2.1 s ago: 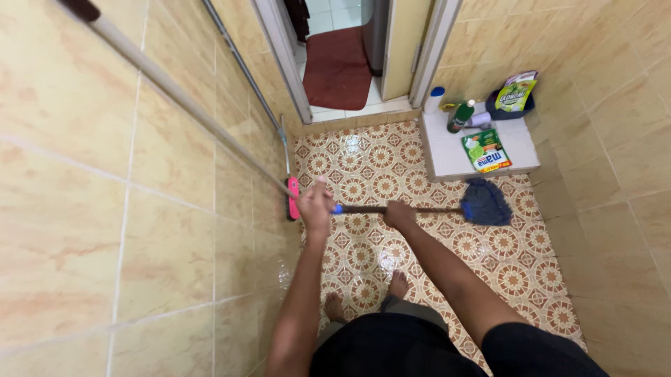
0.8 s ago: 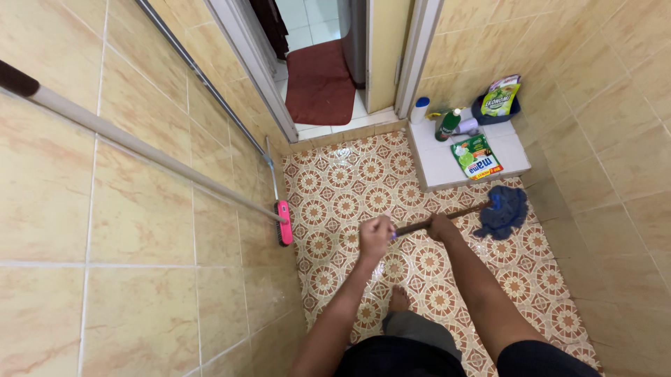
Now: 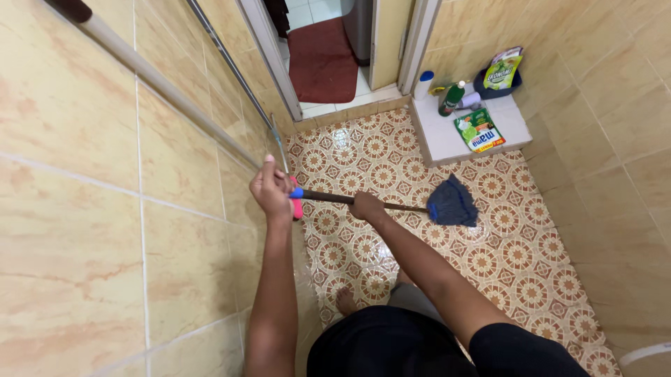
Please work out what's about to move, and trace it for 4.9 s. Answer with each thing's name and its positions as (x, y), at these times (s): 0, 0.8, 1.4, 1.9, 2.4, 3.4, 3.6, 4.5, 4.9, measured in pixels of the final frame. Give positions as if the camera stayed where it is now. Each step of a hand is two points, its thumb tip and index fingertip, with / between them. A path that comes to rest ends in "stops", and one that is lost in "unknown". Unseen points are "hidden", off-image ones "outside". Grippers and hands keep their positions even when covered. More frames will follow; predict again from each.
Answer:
mop with blue head and brown handle: (388, 205) (468, 177) (489, 181) (409, 179) (464, 180) (470, 157) (471, 158) (573, 239) (562, 190)
left hand: (268, 160)/(278, 178) (378, 122)/(385, 141) (398, 148)/(406, 162) (293, 110)/(307, 129) (373, 122)/(380, 137) (384, 72)/(392, 92) (404, 51)/(413, 74) (538, 167)/(532, 182) (542, 79)/(538, 98)
right hand: (349, 207)/(357, 206) (423, 181)/(428, 180) (445, 188)/(451, 188) (365, 181)/(372, 182) (421, 182)/(427, 185) (414, 156)/(426, 160) (420, 148)/(431, 151) (523, 223)/(529, 228) (507, 172)/(511, 179)

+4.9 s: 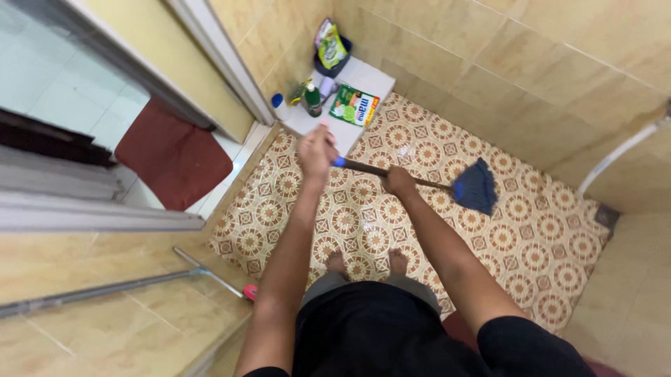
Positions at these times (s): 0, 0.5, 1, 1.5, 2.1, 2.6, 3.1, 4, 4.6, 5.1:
mop with blue head and brown handle: (417, 180) (451, 183) (502, 180) (441, 155) (463, 199) (557, 236) (556, 241) (500, 194) (586, 235) (580, 238)
left hand: (323, 124)/(332, 141) (375, 96)/(380, 119) (441, 134)/(441, 150) (362, 71)/(363, 90) (398, 114)/(397, 130) (521, 166)/(511, 183) (499, 173)/(495, 187) (439, 99)/(436, 119) (541, 149)/(535, 168) (549, 150)/(543, 170)
right hand: (378, 176)/(386, 176) (405, 171)/(412, 174) (456, 174)/(461, 175) (396, 150)/(405, 155) (420, 186)/(429, 185) (506, 216)/(513, 218) (503, 224)/(510, 227) (448, 176)/(452, 178) (526, 209)/(533, 212) (521, 219)/(530, 219)

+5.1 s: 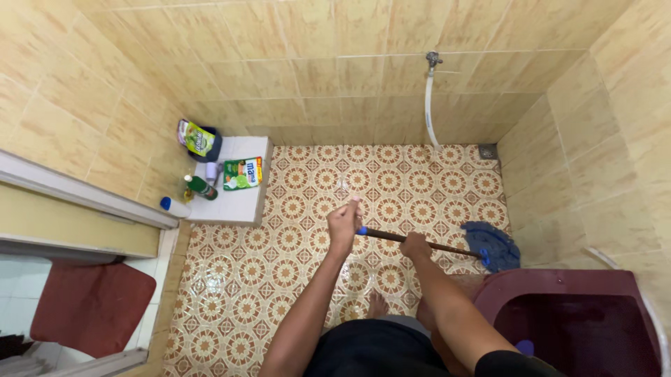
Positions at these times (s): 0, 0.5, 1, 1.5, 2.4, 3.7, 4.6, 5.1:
mop with blue head and brown handle: (433, 246) (355, 217) (386, 243) (425, 245) (328, 217) (364, 202) (412, 179) (471, 181)
left hand: (356, 199)/(360, 216) (255, 185)/(262, 206) (294, 211)/(298, 226) (352, 215)/(355, 232) (220, 202)/(229, 222) (279, 198)/(287, 219) (337, 170)/(343, 186) (415, 170)/(418, 188)
right hand: (400, 245)/(409, 239) (329, 219)/(333, 216) (354, 243)/(363, 239) (392, 246)/(404, 243) (303, 227)/(309, 224) (340, 216)/(347, 211) (386, 194)/(389, 190) (441, 195)/(444, 193)

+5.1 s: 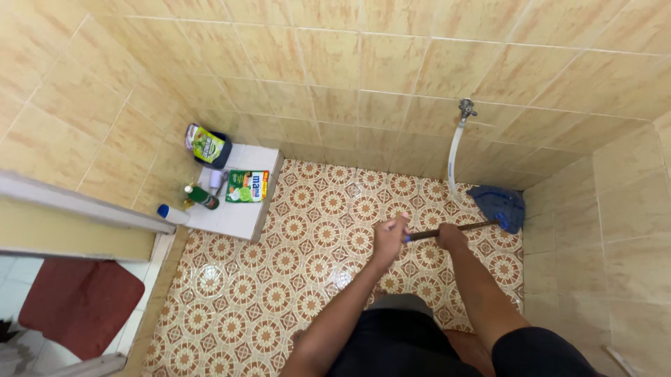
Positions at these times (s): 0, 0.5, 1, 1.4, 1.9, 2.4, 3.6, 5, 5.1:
mop with blue head and brown handle: (465, 227) (353, 252) (332, 287) (390, 278) (380, 309) outside (284, 354) outside outside
left hand: (407, 216)/(409, 235) (256, 253)/(267, 272) (230, 297)/(235, 317) (315, 286)/(324, 298) (294, 341)/(308, 352) outside outside outside outside
right hand: (434, 235)/(436, 231) (329, 249)/(332, 243) (306, 290)/(310, 285) (369, 283)/(369, 278) (359, 313)/(365, 304) outside (290, 364)/(290, 348) outside/(228, 371) outside/(220, 365)

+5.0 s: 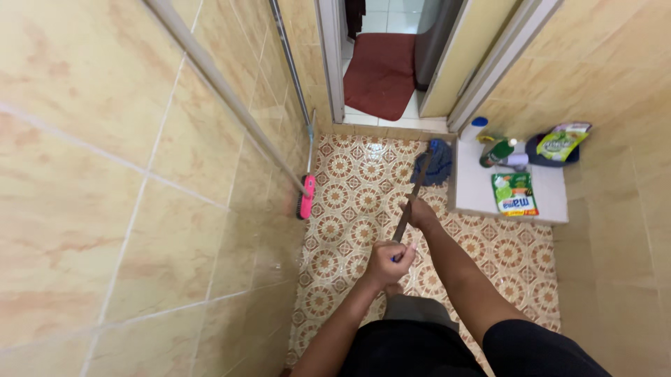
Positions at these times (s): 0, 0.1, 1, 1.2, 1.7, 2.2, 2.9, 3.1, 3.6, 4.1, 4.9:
mop with blue head and brown handle: (416, 188) (419, 182) (409, 223) (391, 265) (387, 257) (413, 209) (338, 322) (334, 334) (345, 280) (385, 207) (326, 321)
left hand: (412, 245)/(397, 264) (415, 233)/(402, 252) (350, 283)/(359, 292) (300, 366)/(318, 355) (298, 349)/(321, 352) (348, 272)/(368, 275) outside outside outside (380, 260)/(393, 268) outside
right hand: (399, 202)/(405, 197) (398, 195)/(405, 187) (385, 247)/(384, 231) (364, 281)/(366, 272) (365, 275)/(364, 267) (395, 232)/(394, 219) (329, 333)/(329, 327) (327, 353)/(325, 346) (343, 303)/(339, 297) (374, 227)/(377, 219) (312, 335)/(311, 324)

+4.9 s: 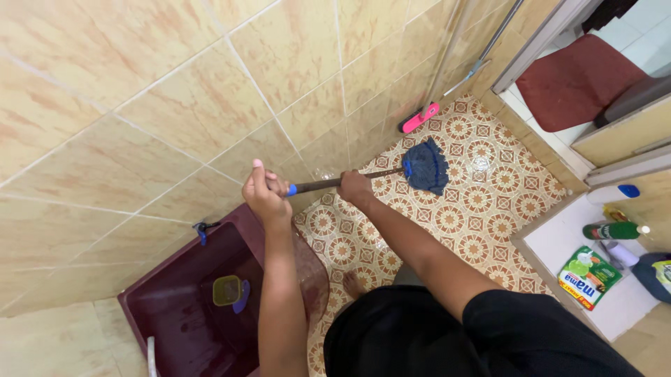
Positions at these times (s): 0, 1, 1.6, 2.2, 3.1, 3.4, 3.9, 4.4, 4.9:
mop with blue head and brown handle: (371, 175) (566, 149) (517, 110) (501, 182) (531, 226) (512, 153) (558, 195) (604, 239) (602, 232)
left hand: (253, 164)/(268, 180) (501, 105)/(493, 123) outside/(455, 10) (476, 67)/(462, 79) (496, 140)/(490, 151) (504, 15)/(491, 34) (533, 98)/(519, 106) (569, 170)/(559, 179) (584, 142)/(567, 161)
right hand: (340, 185)/(344, 180) (514, 159)/(518, 158) (466, 110)/(472, 116) (465, 167)/(470, 173) (489, 210)/(496, 215) (466, 138)/(472, 145) (513, 181)/(516, 184) (549, 217)/(559, 222) (542, 217)/(548, 221)

